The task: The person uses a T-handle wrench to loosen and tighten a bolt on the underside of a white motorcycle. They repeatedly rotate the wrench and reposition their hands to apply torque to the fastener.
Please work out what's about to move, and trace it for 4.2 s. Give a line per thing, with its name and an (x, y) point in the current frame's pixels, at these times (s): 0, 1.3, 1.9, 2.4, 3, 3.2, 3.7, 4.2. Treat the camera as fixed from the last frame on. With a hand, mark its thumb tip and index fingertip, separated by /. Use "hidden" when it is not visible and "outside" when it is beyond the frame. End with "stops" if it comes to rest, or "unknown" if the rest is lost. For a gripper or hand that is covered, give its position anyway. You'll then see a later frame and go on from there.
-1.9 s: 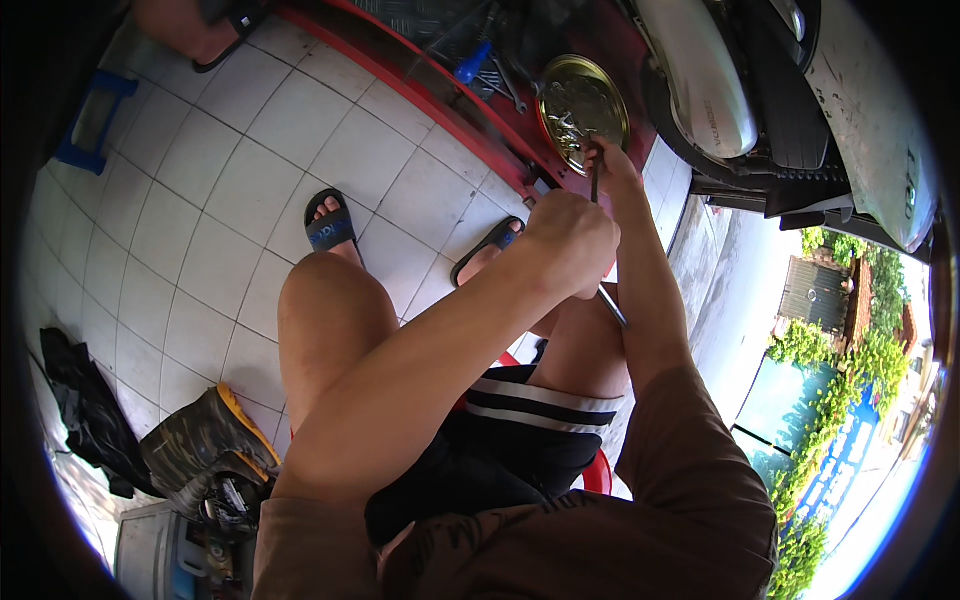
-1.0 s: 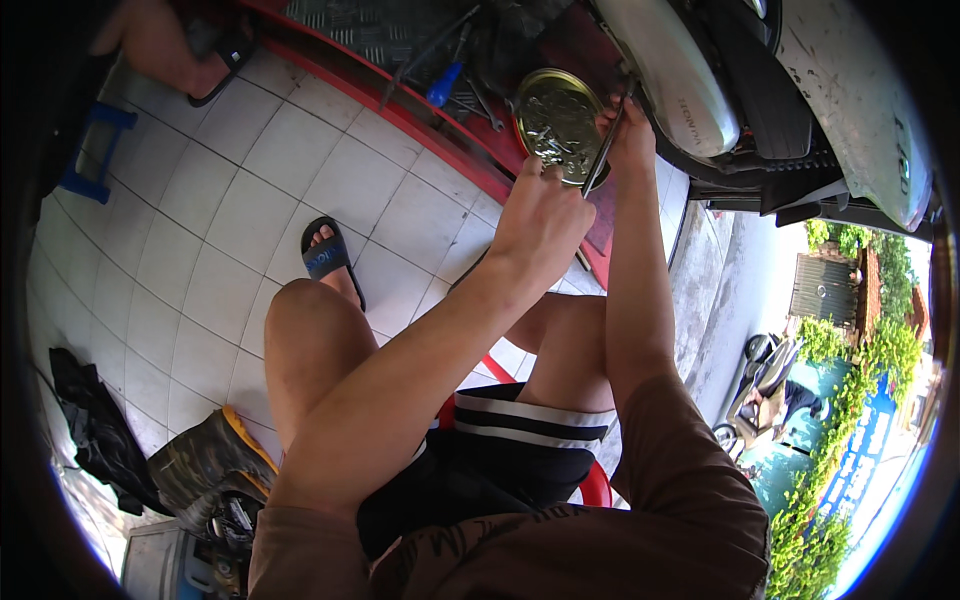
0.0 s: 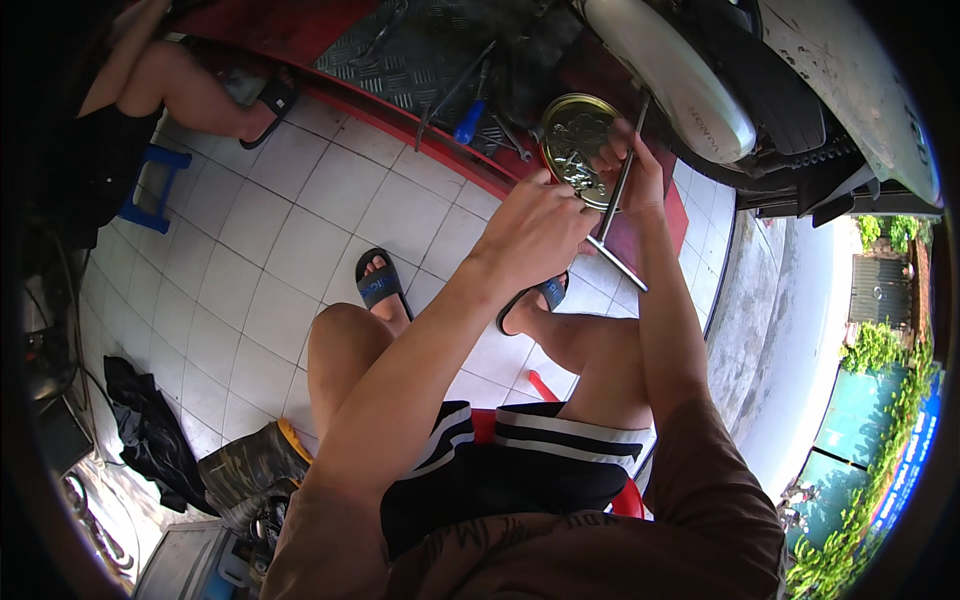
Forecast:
metal T-handle wrench: (618, 192) (625, 197) (623, 191) (628, 193) (608, 173) (618, 170) (640, 182) (606, 183)
left hand: (579, 241)/(578, 227) (586, 252)/(576, 233) (591, 252)/(574, 232) (600, 253)/(571, 235) (572, 200)/(601, 246) (560, 189)/(624, 218) (639, 281)/(638, 222) (580, 256)/(535, 191)
right hand: (635, 130)/(614, 121) (586, 147)/(550, 150) (640, 164)/(595, 147) (629, 154)/(606, 152) (595, 210)/(576, 205) (588, 186)/(574, 192) (620, 166)/(607, 177) (605, 164)/(598, 181)

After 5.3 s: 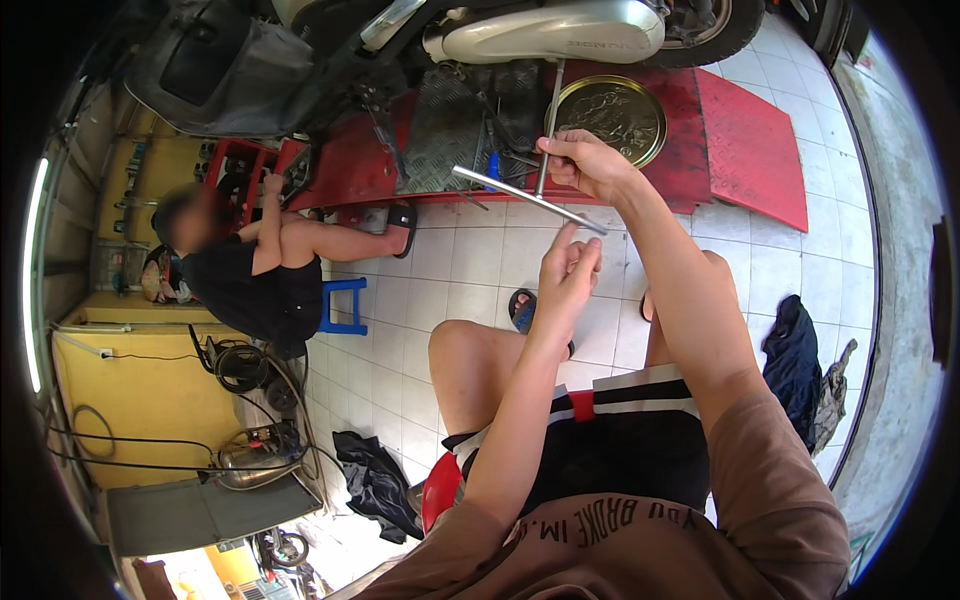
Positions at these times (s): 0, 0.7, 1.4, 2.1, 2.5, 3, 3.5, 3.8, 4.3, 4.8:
metal T-handle wrench: (546, 156) (549, 153) (545, 151) (561, 146) (553, 129) (548, 148) (547, 143) (545, 148) (548, 138) (548, 138)
left hand: (595, 242)/(555, 211) (583, 243)/(538, 206) (577, 228)/(531, 207) (611, 218)/(554, 171) (601, 234)/(540, 178) (578, 234)/(521, 174) (576, 245)/(516, 219) (568, 237)/(513, 191) (594, 236)/(540, 186) (587, 231)/(534, 201)
right hand: (537, 139)/(547, 152) (544, 130)/(550, 146) (543, 132)/(540, 148) (563, 118)/(556, 129) (560, 120)/(553, 132) (548, 126)/(546, 138) (541, 129)/(548, 143) (543, 127)/(546, 140) stops

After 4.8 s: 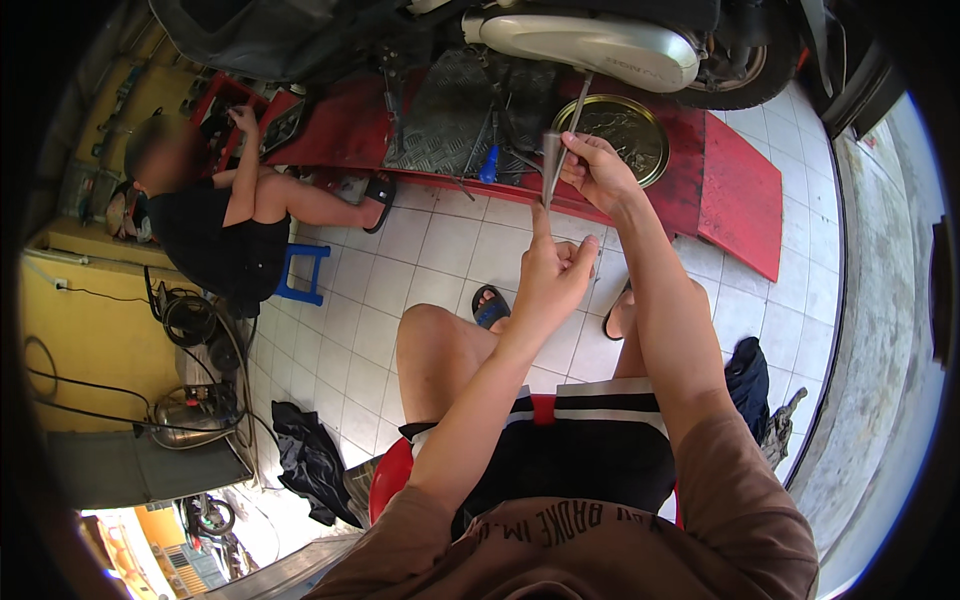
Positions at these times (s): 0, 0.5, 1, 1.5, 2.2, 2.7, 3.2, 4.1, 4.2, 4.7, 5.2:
metal T-handle wrench: (566, 144) (569, 147) (573, 142) (567, 154) (572, 139) (574, 149) (566, 169) (610, 165) (617, 184) (632, 223) (547, 167)
left hand: (587, 241)/(538, 201) (617, 242)/(574, 186) (577, 229)/(546, 195) (605, 224)/(571, 182) (591, 232)/(553, 196) (565, 224)/(547, 193) (568, 213)/(568, 246) (597, 230)/(590, 248) (599, 245)/(591, 254) (604, 284)/(599, 282) (556, 230)/(546, 235)
right hand: (566, 128)/(563, 143) (568, 129)/(566, 143) (573, 124)/(568, 138) (569, 127)/(567, 142) (570, 127)/(567, 142) (572, 127)/(572, 143) (567, 147)/(563, 158) (603, 89)/(601, 90) (606, 105)/(604, 100) (627, 152)/(628, 155) (545, 159)/(537, 166)

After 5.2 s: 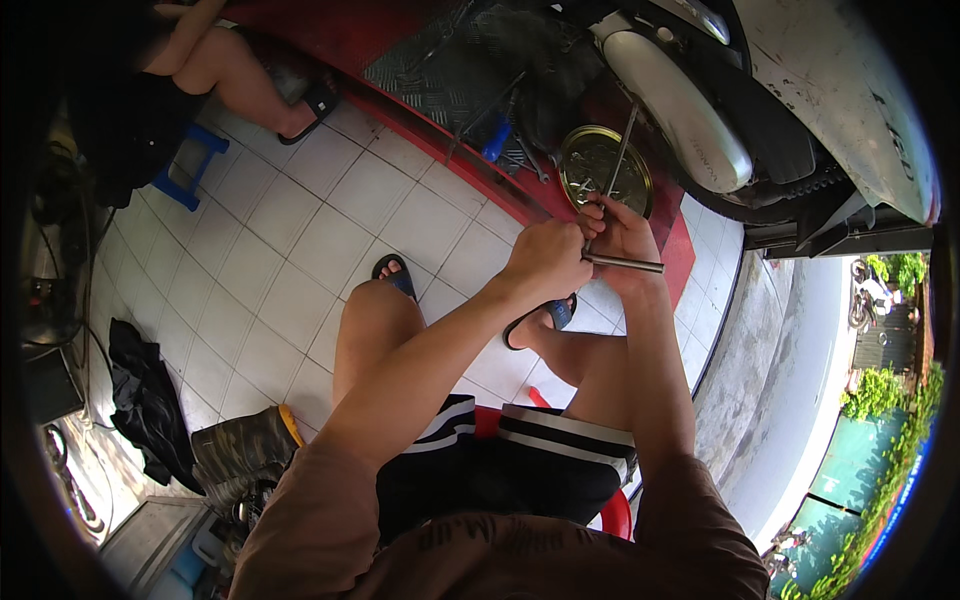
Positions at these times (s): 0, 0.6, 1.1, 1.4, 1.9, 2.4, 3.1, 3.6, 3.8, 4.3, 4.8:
metal T-handle wrench: (606, 201) (610, 223) (624, 214) (632, 205) (619, 202) (609, 183) (626, 167) (632, 137) (618, 112) (587, 81) (577, 102)
left hand: (581, 262)/(562, 258) (564, 290)/(544, 288) (586, 285)/(563, 279) (585, 279)/(565, 268) (586, 281)/(575, 276) (579, 291)/(579, 245) (594, 243)/(595, 234) (619, 203)/(608, 194) (602, 166)/(599, 151) (570, 93)/(587, 130) (547, 105)/(616, 151)
right hand: (608, 193)/(601, 195) (607, 204)/(616, 234) (614, 192)/(621, 213) (622, 186)/(626, 210) (606, 191)/(603, 213) (602, 191)/(604, 225) (631, 154)/(617, 181) (634, 111)/(626, 136) (621, 82)/(611, 102) (614, 94)/(582, 101) (584, 138)/(551, 121)

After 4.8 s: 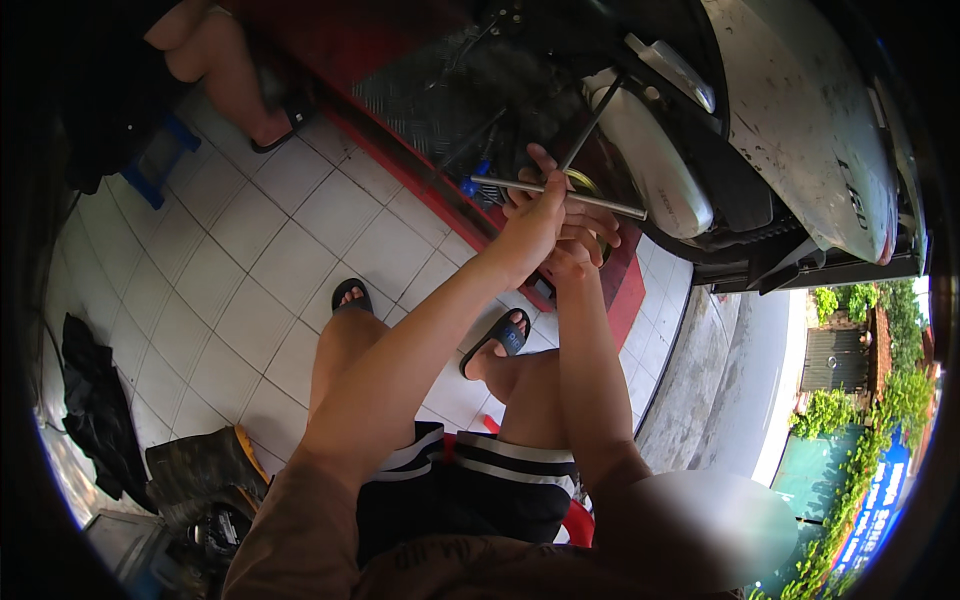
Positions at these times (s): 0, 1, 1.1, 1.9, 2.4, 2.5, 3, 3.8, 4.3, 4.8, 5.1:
metal T-handle wrench: (573, 153) (548, 130) (543, 130) (557, 135) (558, 136) (557, 136) (552, 138) (563, 147) (569, 151) (586, 155) (591, 153)
left hand: (552, 156)/(604, 203) (497, 195)/(488, 165) (503, 207)/(497, 182) (517, 196)/(513, 152) (530, 209)/(526, 201) (555, 214)/(555, 199) (554, 210)/(550, 201) (556, 207)/(562, 184) (559, 248)/(570, 207) (564, 257)/(585, 209) (546, 230)/(549, 174)
right hand: (572, 186)/(543, 167) (546, 131)/(522, 135) (547, 128)/(523, 133) (568, 124)/(546, 125) (573, 125)/(554, 122) (570, 125)/(549, 121) (573, 123)/(552, 118) (562, 146)/(539, 146) (590, 137)/(567, 149) (612, 137)/(587, 142) (614, 135)/(591, 134)

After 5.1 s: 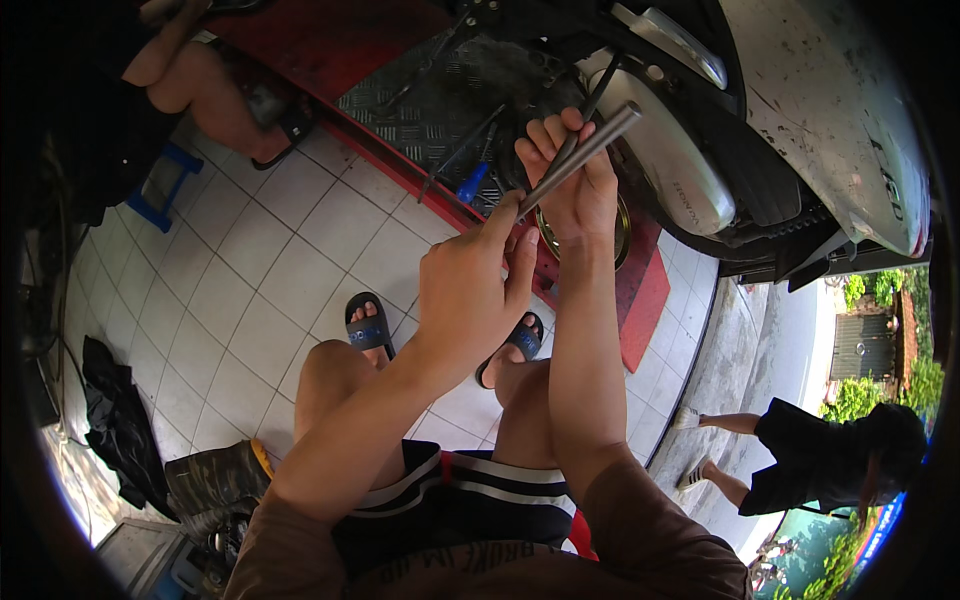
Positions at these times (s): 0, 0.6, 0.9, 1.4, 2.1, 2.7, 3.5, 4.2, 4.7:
metal T-handle wrench: (570, 145) (538, 143) (540, 129) (549, 152) (558, 152) (556, 154) (543, 162) (564, 159) (585, 286)
left hand: (525, 241)/(522, 176) (505, 209)/(495, 211) (527, 209)/(525, 167) (530, 225)/(506, 159) (541, 248)/(528, 168) (535, 240)/(519, 160) (528, 194)/(515, 199) (523, 183)/(536, 204) (584, 329)/(556, 338)
right hand: (597, 120)/(569, 123) (563, 136)/(540, 120) (534, 147)/(515, 138) (577, 120)/(550, 134) (591, 117)/(561, 124) (586, 118)/(562, 118) (573, 125)/(554, 124) (616, 53)/(623, 52) (598, 193)/(601, 195)

